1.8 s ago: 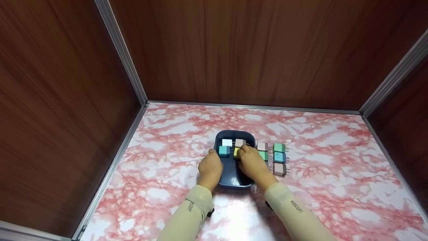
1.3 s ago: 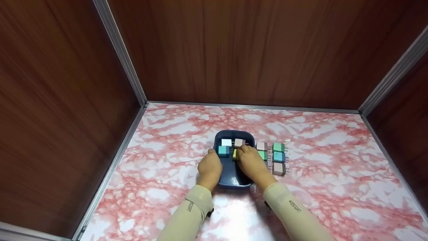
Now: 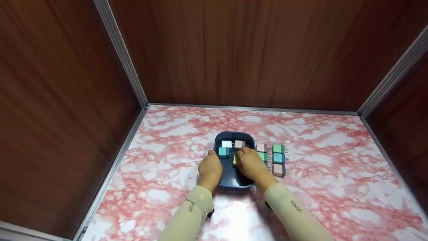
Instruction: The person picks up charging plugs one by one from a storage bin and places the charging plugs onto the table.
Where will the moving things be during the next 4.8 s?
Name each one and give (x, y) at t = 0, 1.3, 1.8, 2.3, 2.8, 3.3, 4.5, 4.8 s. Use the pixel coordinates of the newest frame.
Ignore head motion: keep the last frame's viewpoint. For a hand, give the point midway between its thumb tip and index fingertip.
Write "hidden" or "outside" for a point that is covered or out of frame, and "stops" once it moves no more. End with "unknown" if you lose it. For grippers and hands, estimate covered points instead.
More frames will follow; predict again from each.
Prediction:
yellow charging plug: (235, 160) (242, 158) (250, 157) (261, 158) (269, 161) (273, 166) (276, 176) (276, 178)
right hand: (242, 157) (246, 156) (254, 155) (265, 156) (272, 160) (276, 164) (278, 175) (279, 177)

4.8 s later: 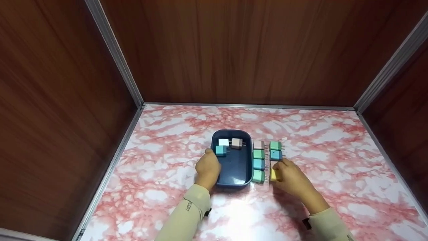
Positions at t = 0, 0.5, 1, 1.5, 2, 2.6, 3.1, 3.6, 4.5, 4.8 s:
right hand: (276, 174) (277, 176) (278, 176) (277, 177) (277, 177) (276, 177) (277, 178) (269, 165) (240, 152) (235, 150)

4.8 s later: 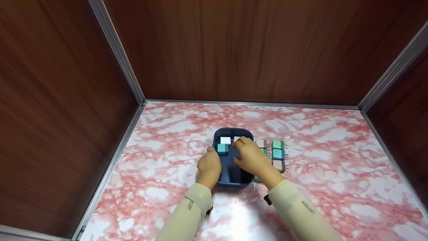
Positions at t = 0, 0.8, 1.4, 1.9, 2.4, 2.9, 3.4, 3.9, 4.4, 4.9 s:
teal charging plug: (223, 149) (223, 149) (221, 149) (219, 148) (221, 152) (222, 156) (225, 154) (229, 152) (234, 148) (240, 145)
right hand: (237, 149) (231, 145) (229, 147) (226, 147) (227, 147) (230, 155) (234, 152) (237, 151) (238, 146) (245, 143)

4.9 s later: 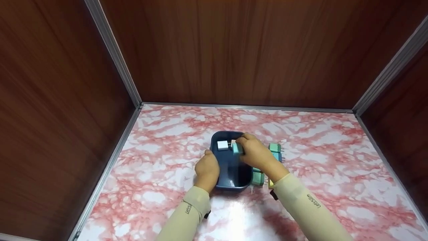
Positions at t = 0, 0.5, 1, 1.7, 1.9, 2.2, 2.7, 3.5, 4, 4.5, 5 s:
teal charging plug: (237, 148) (246, 146) (256, 144) (270, 145) (272, 145) (276, 146) (283, 146) (289, 150) stops
right hand: (243, 147) (252, 145) (262, 143) (276, 143) (279, 143) (283, 144) (288, 145) (294, 149) (296, 151) (295, 151) (295, 148)

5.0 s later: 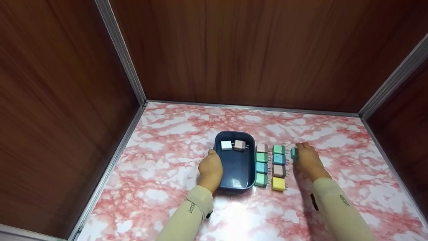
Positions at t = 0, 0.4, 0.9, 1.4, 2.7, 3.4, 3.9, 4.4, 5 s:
right hand: (300, 150) (298, 145) (298, 141) (288, 137) (255, 138) (245, 142) (242, 143) (242, 143) (242, 147)

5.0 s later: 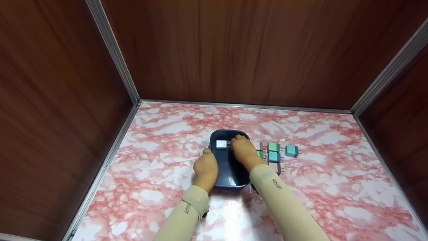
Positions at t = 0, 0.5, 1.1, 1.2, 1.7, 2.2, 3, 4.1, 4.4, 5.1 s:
pale pink charging plug: (232, 145) (232, 150) (231, 153) (231, 154) (231, 159) (231, 158) (239, 157) (261, 153) (265, 153) (278, 153)
right hand: (238, 145) (238, 146) (236, 151) (236, 152) (235, 157) (235, 159) (243, 156) (266, 154) (270, 152) (281, 151)

